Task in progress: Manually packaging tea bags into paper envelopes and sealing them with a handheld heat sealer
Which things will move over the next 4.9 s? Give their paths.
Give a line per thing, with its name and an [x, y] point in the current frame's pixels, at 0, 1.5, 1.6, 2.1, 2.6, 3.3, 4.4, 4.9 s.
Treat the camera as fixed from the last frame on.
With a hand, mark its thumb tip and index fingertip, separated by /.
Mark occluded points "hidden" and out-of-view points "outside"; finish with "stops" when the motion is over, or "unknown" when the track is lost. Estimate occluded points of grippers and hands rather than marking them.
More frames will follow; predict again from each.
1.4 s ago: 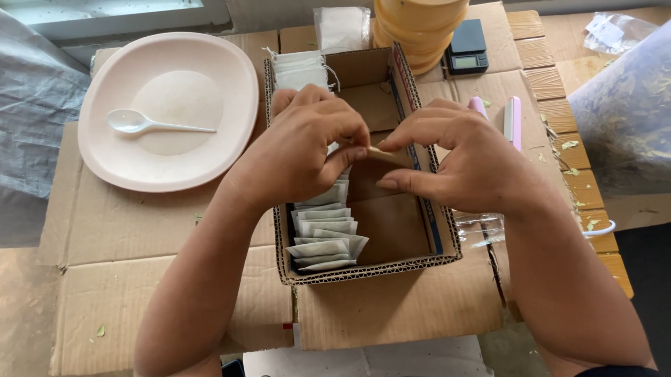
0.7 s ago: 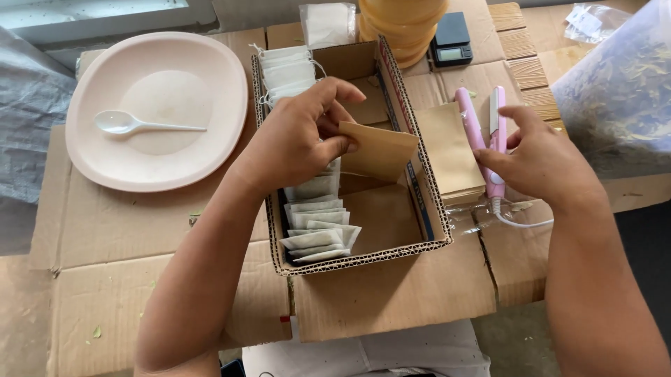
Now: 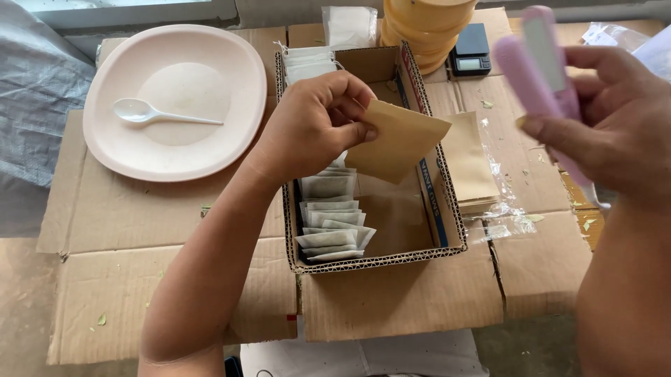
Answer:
brown paper envelope: [396, 141] [387, 152] [385, 147] [381, 145] [380, 147] [381, 147] [386, 135] [387, 133]
pink handheld heat sealer: [550, 103] [430, 123] [425, 120] [418, 110] [416, 112] [417, 112] [424, 106] [424, 106]
left hand: [373, 134]/[368, 111] [396, 140]/[388, 108] [395, 140]/[385, 109] [385, 130]/[371, 100] [384, 130]/[373, 103] [384, 131]/[372, 103] [367, 146]/[367, 110] [369, 143]/[367, 108]
right hand: [523, 124]/[555, 62] [423, 142]/[415, 113] [421, 136]/[410, 109] [407, 128]/[423, 99] [402, 130]/[423, 98] [401, 128]/[423, 99] [415, 125]/[426, 99] [418, 124]/[427, 103]

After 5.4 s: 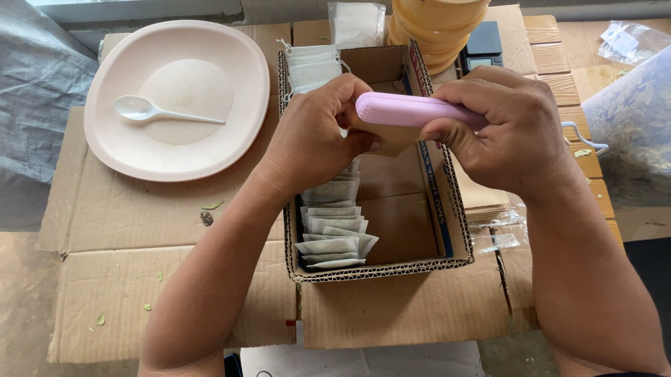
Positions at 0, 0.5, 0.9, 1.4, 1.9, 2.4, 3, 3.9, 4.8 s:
brown paper envelope: [392, 136] [389, 114] [393, 114] [390, 122] [393, 124] [397, 91] [394, 40] [371, 83] [366, 64]
pink handheld heat sealer: [431, 112] [474, 66] [529, 78] [519, 154] [506, 116] stops
left hand: [374, 147]/[371, 111] [371, 137]/[368, 107] [369, 126]/[365, 112] [366, 134]/[353, 127] [367, 140]/[358, 121] [371, 116]/[356, 75] [344, 84]/[334, 29] [349, 105]/[349, 46] [354, 125]/[347, 102]
right hand: [423, 130]/[434, 105] [457, 98]/[480, 60] [520, 91]/[551, 65] [498, 143]/[554, 161] [450, 110]/[456, 89] [426, 110]/[433, 96] [439, 16]/[457, 42] [391, 71]/[377, 66] [419, 61]/[387, 59]

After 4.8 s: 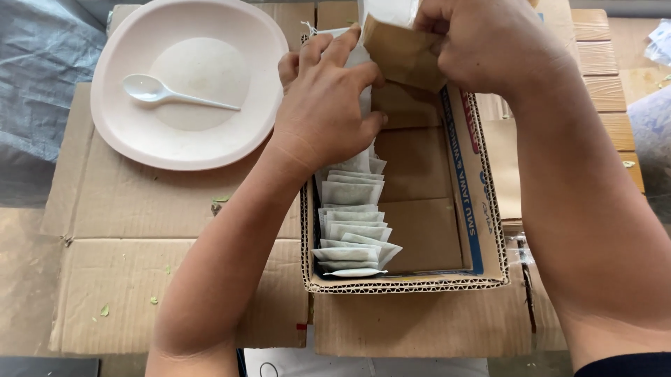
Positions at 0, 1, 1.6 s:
brown paper envelope: [403, 54] [397, 61] [417, 68]
left hand: [383, 121]/[377, 95] [376, 115]/[379, 69] [399, 134]/[397, 74]
right hand: [462, 55]/[424, 49] [437, 61]/[409, 53] [421, 123]/[415, 94]

